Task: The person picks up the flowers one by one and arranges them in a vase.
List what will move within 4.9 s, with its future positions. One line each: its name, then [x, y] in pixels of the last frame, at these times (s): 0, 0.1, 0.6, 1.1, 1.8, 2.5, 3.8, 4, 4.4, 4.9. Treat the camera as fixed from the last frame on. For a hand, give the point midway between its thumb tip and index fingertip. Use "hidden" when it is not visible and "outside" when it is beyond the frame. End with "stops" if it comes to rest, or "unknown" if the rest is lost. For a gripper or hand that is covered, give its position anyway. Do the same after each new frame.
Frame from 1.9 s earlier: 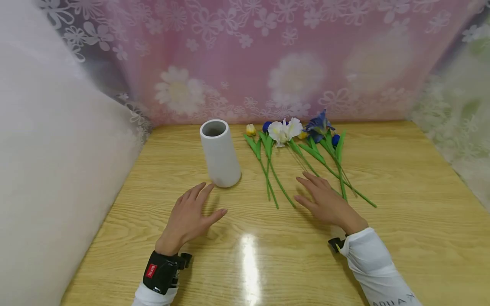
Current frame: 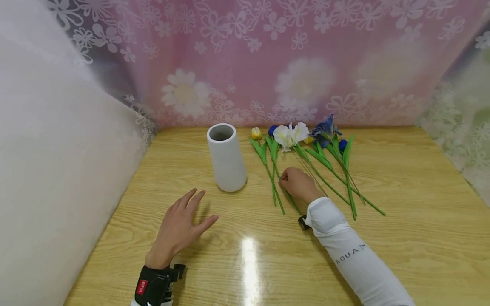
blue tulip: [276, 164] [275, 164] [272, 163] [272, 149] [277, 134] [288, 133] [297, 119] [303, 109] [311, 77] [321, 46]
left hand: [214, 204] [213, 204] [211, 203] [212, 193] [219, 174] [228, 163] [234, 157] stops
right hand: [283, 181] [283, 181] [282, 178] [282, 172] [288, 167] [297, 169] [300, 160] [300, 151] [296, 127] [283, 99]

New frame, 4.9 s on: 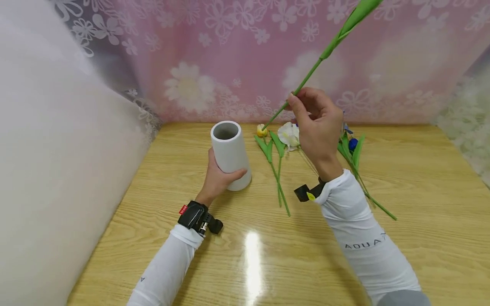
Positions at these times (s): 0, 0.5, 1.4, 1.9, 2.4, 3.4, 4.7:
blue tulip: [337, 41] [287, 32] [242, 63] [235, 80] [230, 90] [236, 124] [236, 124]
right hand: [293, 98] [262, 87] [240, 113] [238, 124] [238, 129] [249, 137] [292, 152]

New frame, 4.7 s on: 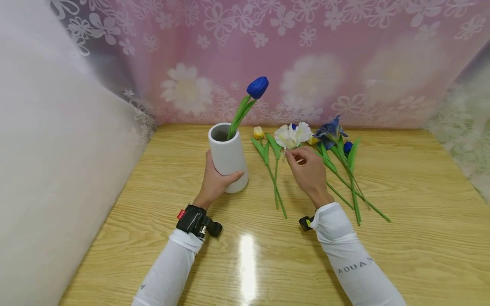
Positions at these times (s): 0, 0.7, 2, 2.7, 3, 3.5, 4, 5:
cream white tulip: [277, 159] [277, 159] [277, 159] [275, 158] [271, 155] [271, 136] [277, 110] [302, 60]
right hand: [289, 154] [292, 164] [279, 178] [279, 176] [278, 172] [276, 159] [276, 140] [273, 99]

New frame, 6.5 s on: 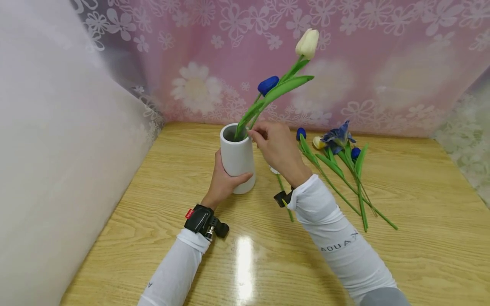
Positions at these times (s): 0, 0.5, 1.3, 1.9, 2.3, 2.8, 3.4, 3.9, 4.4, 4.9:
white iris: [275, 170] [275, 170] [275, 170] [275, 170] [275, 170] [298, 154] [299, 136] [332, 101] [364, 61] [354, 45]
right hand: [252, 135] [258, 141] [283, 160] [306, 173] [318, 179] [314, 181] [317, 172] [327, 151] [322, 123] [294, 106]

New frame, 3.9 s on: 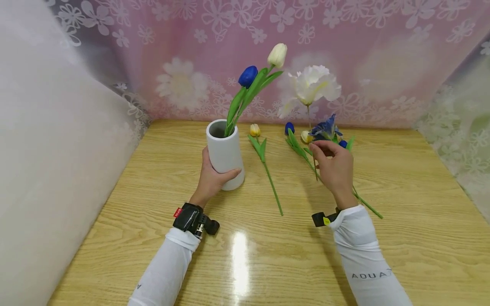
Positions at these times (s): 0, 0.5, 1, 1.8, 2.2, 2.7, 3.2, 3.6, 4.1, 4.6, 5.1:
white iris: [312, 94] [341, 52] [332, 36] [262, 60] [229, 69] [227, 96] stops
right hand: [313, 145] [306, 118] [277, 101] [240, 113] [234, 126] [245, 133] [266, 149] [270, 159] [273, 171] [271, 175] [271, 174]

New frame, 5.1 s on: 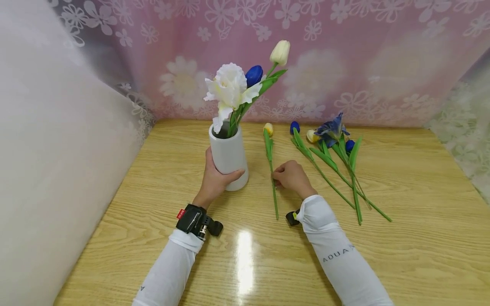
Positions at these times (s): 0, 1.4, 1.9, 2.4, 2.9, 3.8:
yellow tulip: [270, 162] [319, 73] [306, 59] [256, 72] [238, 86] [234, 123]
right hand: [276, 175] [292, 109] [277, 91] [248, 104] [236, 114] [242, 137]

